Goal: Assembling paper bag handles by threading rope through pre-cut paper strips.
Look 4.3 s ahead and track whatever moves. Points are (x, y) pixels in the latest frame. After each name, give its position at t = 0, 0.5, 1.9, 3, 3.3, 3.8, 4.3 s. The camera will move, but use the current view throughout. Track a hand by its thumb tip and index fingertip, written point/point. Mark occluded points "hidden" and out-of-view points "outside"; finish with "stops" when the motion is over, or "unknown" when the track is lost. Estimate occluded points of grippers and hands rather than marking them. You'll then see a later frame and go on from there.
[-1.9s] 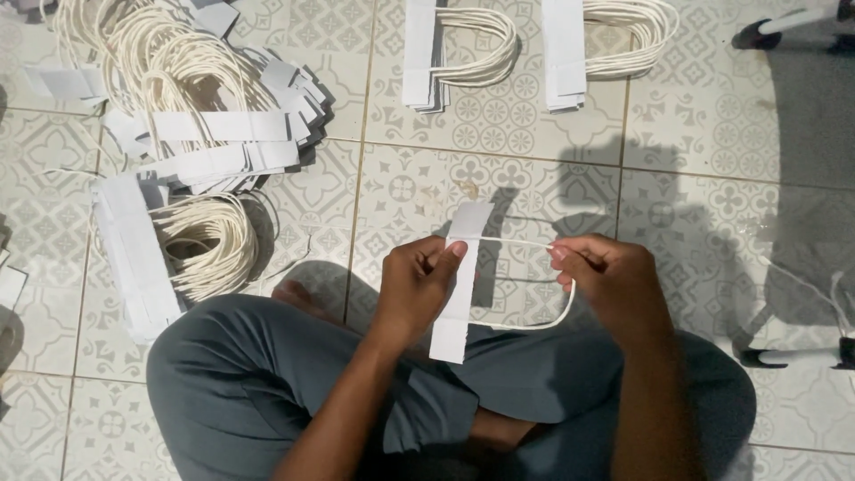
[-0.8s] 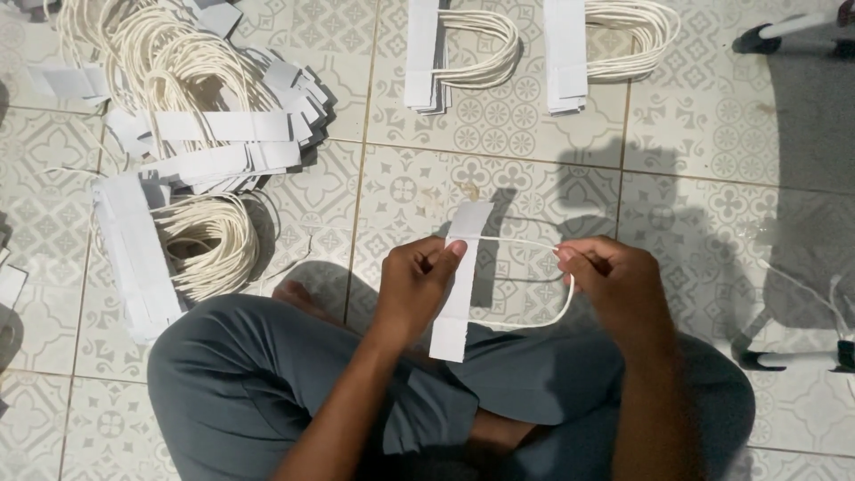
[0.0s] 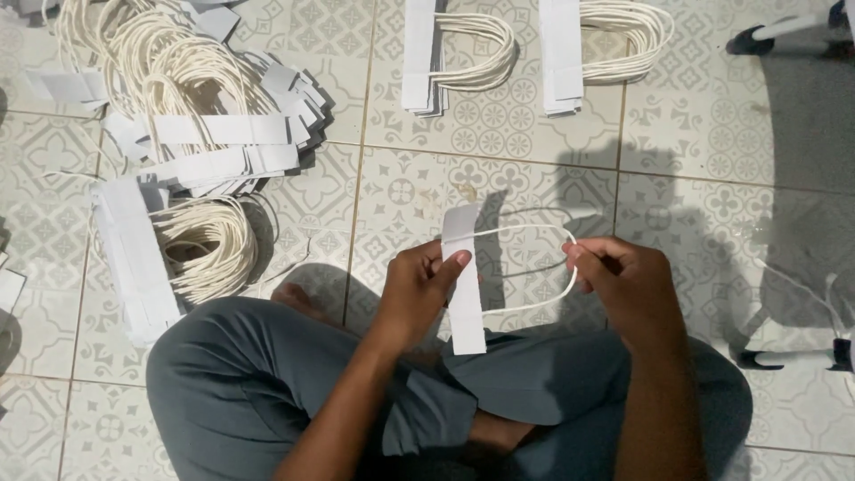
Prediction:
white paper strip with rope handle: (497, 275) (500, 277) (491, 258) (501, 253) (493, 246) stops
left hand: (464, 255)/(463, 281) (463, 256)/(465, 280) (452, 244)/(459, 262) (476, 262)/(472, 252) (473, 260)/(469, 254) stops
right hand: (573, 251)/(569, 250) (575, 250)/(575, 240) (561, 264)/(564, 252) (550, 261)/(571, 244) (519, 271)/(551, 232) (497, 276)/(513, 255) (493, 276)/(511, 257)

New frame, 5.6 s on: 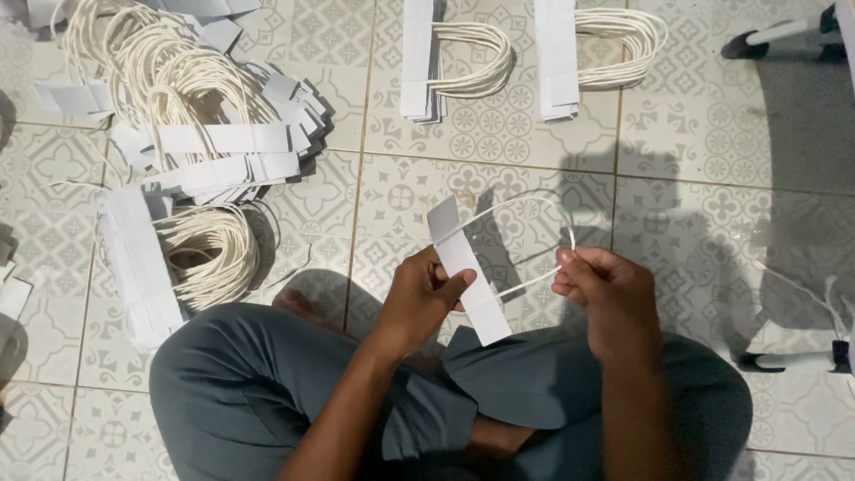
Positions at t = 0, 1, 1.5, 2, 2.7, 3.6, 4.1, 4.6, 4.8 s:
white paper strip with rope handle: (498, 261) (507, 282) (511, 295) (513, 306) (501, 329) (499, 312) (506, 282) (503, 221) (471, 254)
left hand: (469, 276)/(469, 273) (478, 289)/(480, 285) (480, 296)/(485, 292) (487, 303)/(487, 305) (486, 284)/(479, 321) (467, 271)/(467, 309) (469, 260)/(471, 294) (430, 239)/(461, 249) (423, 231)/(440, 233)
right hand: (568, 256)/(569, 254) (575, 251)/(576, 248) (576, 255)/(575, 249) (562, 258)/(556, 261) (530, 292)/(526, 287) (555, 280)/(551, 270) (511, 352)/(497, 357) (499, 294)/(496, 291) (494, 322)/(492, 320)

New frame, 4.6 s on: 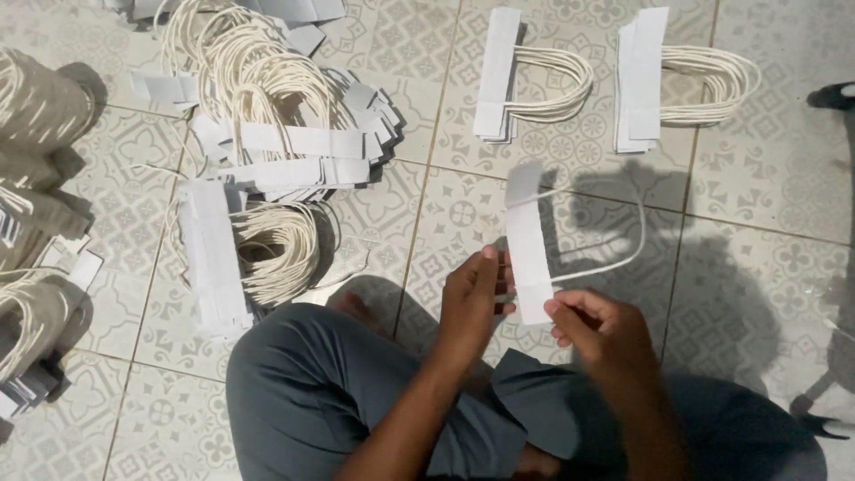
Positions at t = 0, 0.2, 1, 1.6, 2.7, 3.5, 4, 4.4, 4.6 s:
white paper strip with rope handle: (561, 240) (528, 271) (545, 303) (548, 245) (526, 82) stops
white paper strip with rope handle: (244, 254) (244, 254) (244, 254) (244, 254) (244, 254) (244, 254) (244, 254) (238, 229) (254, 224)
left hand: (490, 251)/(517, 264) (486, 244)/(500, 247) (488, 249)/(494, 281) (467, 246)/(504, 258) (482, 268)/(493, 262) (485, 267)/(495, 262) (464, 254)/(469, 247) (209, 257)/(206, 241) (234, 260)/(224, 241)
right hand: (553, 314)/(548, 311) (542, 342)/(539, 340) (558, 375)/(558, 371) (544, 316)/(547, 311) (496, 128)/(492, 133) (512, 121)/(512, 135) (408, 199)/(416, 197) (252, 242)/(272, 239) (263, 242)/(280, 233)

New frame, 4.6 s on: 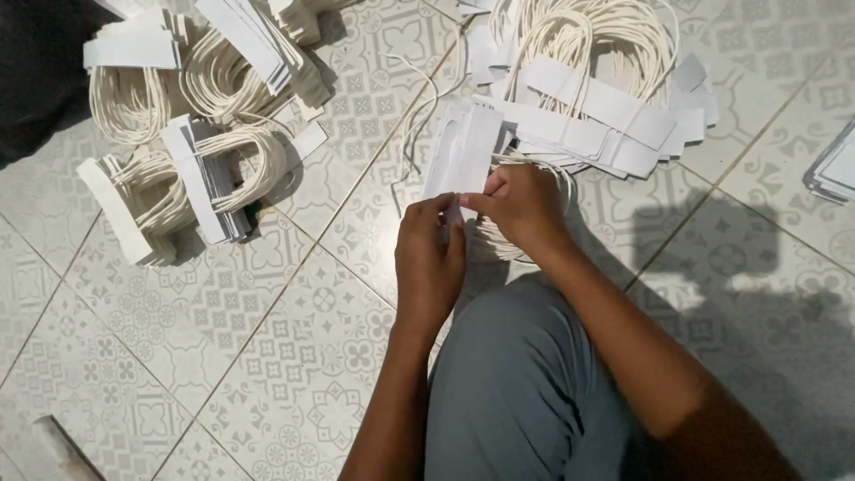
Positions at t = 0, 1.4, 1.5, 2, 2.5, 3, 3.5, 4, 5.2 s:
white paper strip with rope handle: (486, 190) outside outside outside outside outside outside outside outside
left hand: (456, 224)/(451, 197) outside outside (849, 387)/(816, 423) outside/(826, 434) (854, 408)/(829, 445) (847, 407)/(825, 436) outside/(811, 467) (853, 453)/(803, 466)
right hand: (470, 204)/(488, 201) outside outside outside outside outside outside outside outside

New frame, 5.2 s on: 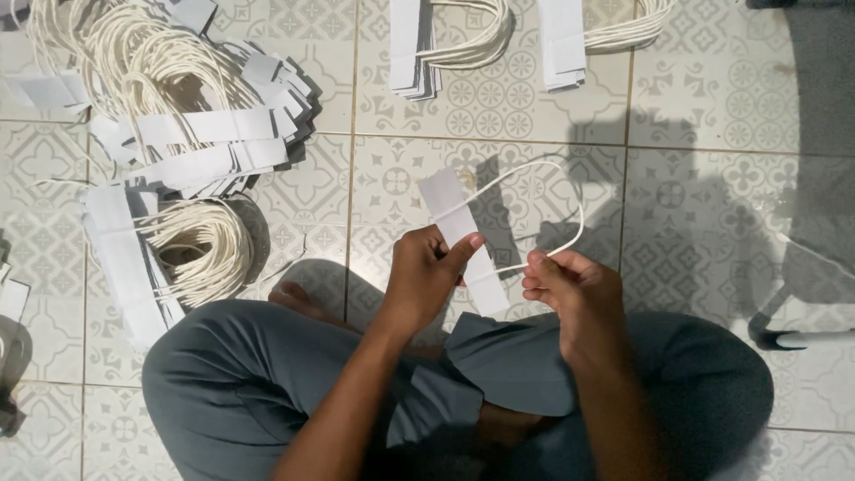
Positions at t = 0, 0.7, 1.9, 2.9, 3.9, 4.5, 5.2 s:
white paper strip with rope handle: (496, 231) (496, 231) (500, 238) (503, 246) (506, 253) (507, 261) (504, 261)
left hand: (478, 238)/(462, 267) (478, 237)/(458, 268) (477, 241)/(455, 271) (479, 245)/(461, 274) (482, 253)/(455, 279) (481, 259)/(466, 283) (477, 243)/(469, 272)
right hand: (536, 255)/(534, 264) (504, 264)/(508, 266) (562, 253)/(570, 241) (574, 242)/(578, 237) (589, 252)/(593, 244) (586, 248)/(590, 242) (580, 247)/(578, 244)

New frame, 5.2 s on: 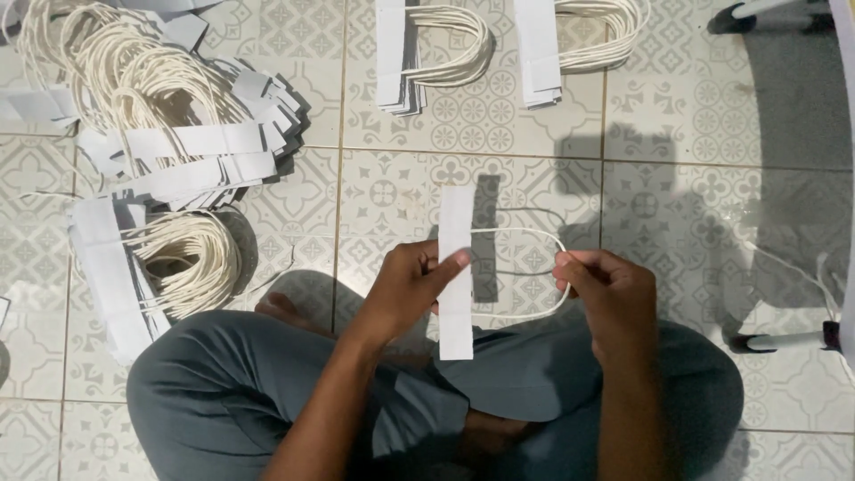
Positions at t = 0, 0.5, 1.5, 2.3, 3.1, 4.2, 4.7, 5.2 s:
white paper strip with rope handle: (490, 273) (490, 279) (488, 292) (489, 292) (487, 301) (488, 306) stops
left hand: (464, 256)/(457, 284) (462, 247)/(440, 294) (462, 257)/(437, 298) (462, 256)/(440, 298) (467, 263)/(448, 305) (476, 257)/(466, 309) (468, 252)/(462, 291) (469, 251)/(465, 289)
right hand: (563, 260)/(561, 257) (565, 257)/(565, 258) (554, 270)/(555, 264) (546, 266)/(544, 267) (534, 276)/(535, 269) (507, 271)/(505, 273) (503, 275)/(498, 274) (494, 270)/(496, 272)

